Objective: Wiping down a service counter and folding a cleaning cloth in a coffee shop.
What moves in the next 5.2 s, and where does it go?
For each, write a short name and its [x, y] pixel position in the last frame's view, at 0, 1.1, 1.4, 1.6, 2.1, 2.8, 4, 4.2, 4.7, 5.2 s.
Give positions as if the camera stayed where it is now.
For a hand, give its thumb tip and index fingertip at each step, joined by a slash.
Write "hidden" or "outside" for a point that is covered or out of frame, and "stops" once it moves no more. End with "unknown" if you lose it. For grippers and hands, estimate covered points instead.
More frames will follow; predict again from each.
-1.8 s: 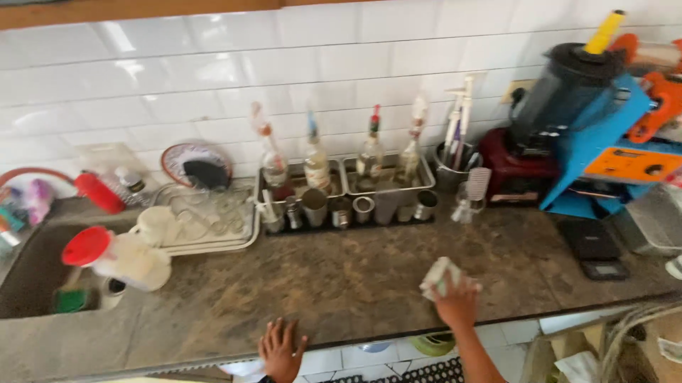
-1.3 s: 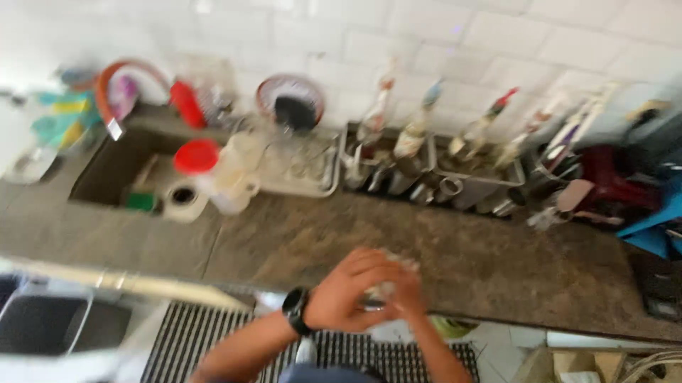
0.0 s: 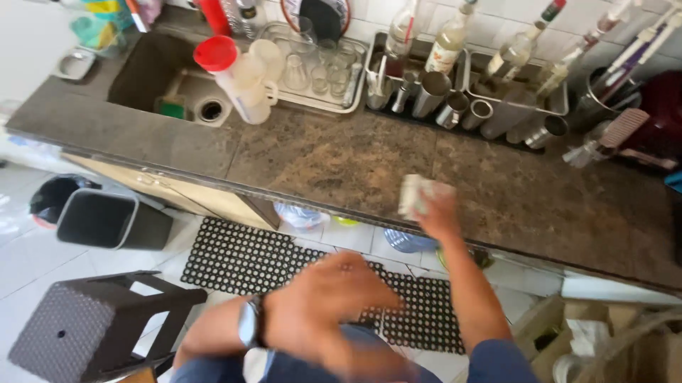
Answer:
white cleaning cloth with green stripes: [418, 197] [444, 200] [321, 172] [332, 195] [320, 158] [382, 200] [512, 261] [469, 256] [510, 277] [544, 275]
left hand: [395, 359]/[398, 312] [263, 173]/[259, 152] [267, 177]/[262, 156] [260, 179]/[255, 159] [262, 178]/[255, 158] [264, 176]/[257, 158] [418, 243]/[423, 221] [427, 241]/[423, 213] stops
right hand: [411, 209]/[420, 188] [424, 197]/[453, 192] [307, 181]/[319, 162] [323, 211]/[330, 187] [304, 166]/[324, 147] [356, 209]/[384, 190] [488, 233]/[512, 258] [456, 245]/[456, 247] [482, 268]/[481, 268] [550, 268]/[552, 288]

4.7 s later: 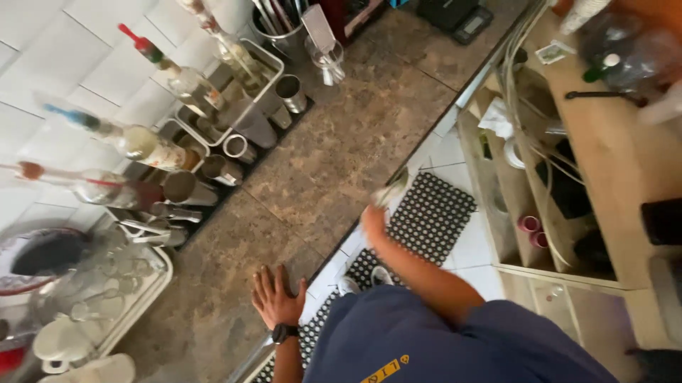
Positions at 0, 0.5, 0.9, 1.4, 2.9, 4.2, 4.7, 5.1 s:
white cleaning cloth with green stripes: [389, 193] [396, 178] [392, 171] [391, 195] [325, 209] outside outside outside
left hand: [306, 281]/[278, 265] [303, 279]/[276, 264] [300, 278]/[273, 264] [305, 277]/[278, 262] [296, 373]/[295, 374] outside outside outside
right hand: [370, 211]/[371, 212] [390, 172]/[409, 176] [399, 154]/[389, 160] [403, 185]/[390, 183] [308, 229]/[313, 199] outside outside outside

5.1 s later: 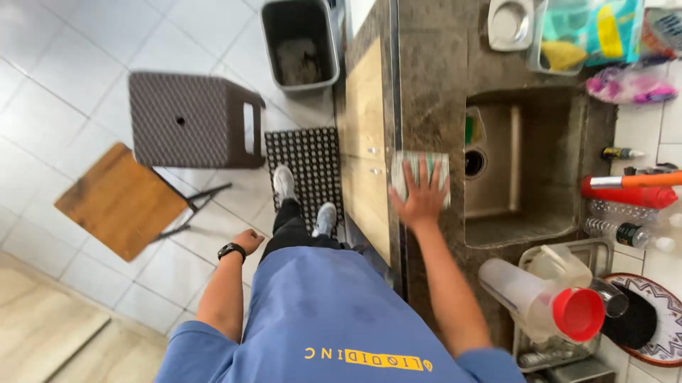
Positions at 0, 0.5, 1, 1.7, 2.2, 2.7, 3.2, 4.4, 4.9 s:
white cleaning cloth with green stripes: [421, 179] [439, 175] [433, 83] [429, 141] [441, 148] [456, 216] [446, 196] [441, 287] [456, 292]
left hand: [264, 237]/[257, 238] [257, 220]/[255, 223] [250, 239]/[245, 245] [260, 241]/[255, 246] [264, 206]/[262, 210] [236, 209]/[233, 213] [243, 240]/[240, 241] [283, 303]/[278, 304] [284, 362]/[279, 362]
right hand: [389, 186]/[402, 159] [411, 190]/[421, 161] [402, 97]/[423, 63] [397, 149]/[414, 120] [410, 161]/[429, 132] [426, 215]/[457, 197] [418, 190]/[450, 174] [411, 292]/[430, 265] [422, 297]/[443, 272]

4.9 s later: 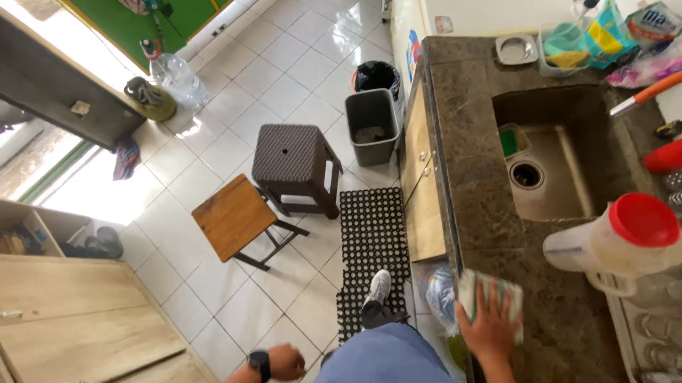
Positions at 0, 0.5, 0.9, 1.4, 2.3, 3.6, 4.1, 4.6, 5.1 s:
white cleaning cloth with green stripes: [491, 303] [474, 282] [482, 323] [483, 349] [457, 345] [450, 294] [458, 321] [462, 339] [460, 297]
right hand: [454, 307]/[477, 281] [442, 286]/[464, 264] [448, 327]/[469, 298] [460, 351]/[467, 324] [493, 375]/[503, 363] outside/[501, 369] stops

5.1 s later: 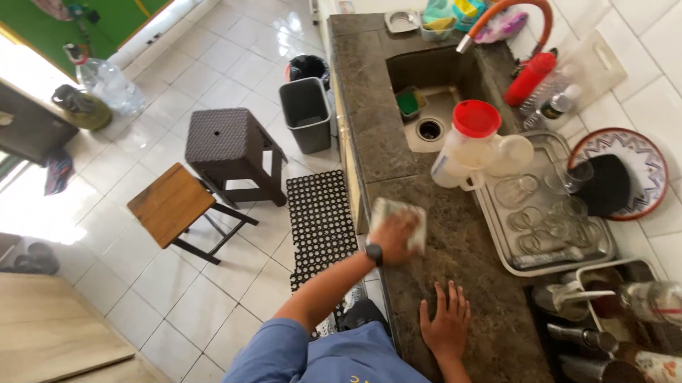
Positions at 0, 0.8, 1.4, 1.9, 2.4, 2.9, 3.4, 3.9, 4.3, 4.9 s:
white cleaning cloth with green stripes: [399, 226] [401, 261] [403, 263] [401, 250] [394, 254] [390, 231] [396, 236] [398, 264] [407, 289] [459, 378]
left hand: [419, 246]/[418, 216] [415, 286]/[420, 255] [410, 291]/[422, 261] [416, 274]/[420, 241] [412, 279]/[413, 247] [412, 249]/[408, 219] [415, 260]/[417, 230] [404, 290]/[418, 261] [412, 288]/[425, 277] [388, 263]/[396, 237]
right hand: [423, 304]/[438, 286] [423, 301]/[439, 282] [426, 301]/[441, 284] [424, 304]/[439, 286] [418, 313]/[434, 295] [417, 311]/[434, 294] [415, 311]/[432, 294] [422, 302]/[431, 284] [413, 296]/[433, 279] [424, 374]/[452, 359]

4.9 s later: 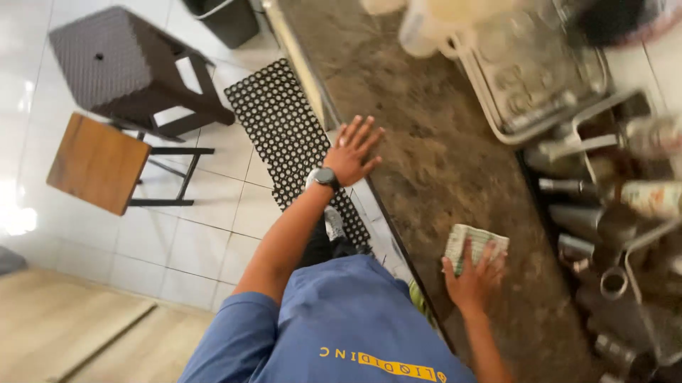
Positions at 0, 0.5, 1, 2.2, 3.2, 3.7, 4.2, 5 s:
white cleaning cloth with green stripes: [475, 250] [376, 131] [377, 131] [314, 14] outside [341, 8] [339, 84] [432, 215]
left hand: [380, 162]/[382, 130] [339, 165]/[338, 138] [279, 165]/[280, 154] [263, 129]/[261, 123] [241, 119]/[238, 119] [235, 111]/[231, 109] [225, 110]/[225, 107] [300, 114]/[308, 102]
right hand: [440, 257]/[465, 235] [357, 152]/[362, 124] [357, 151]/[364, 124] [295, 35]/[298, 8] [318, 2]/outside [319, 30]/outside [314, 100]/[329, 74] [408, 217]/[421, 212]

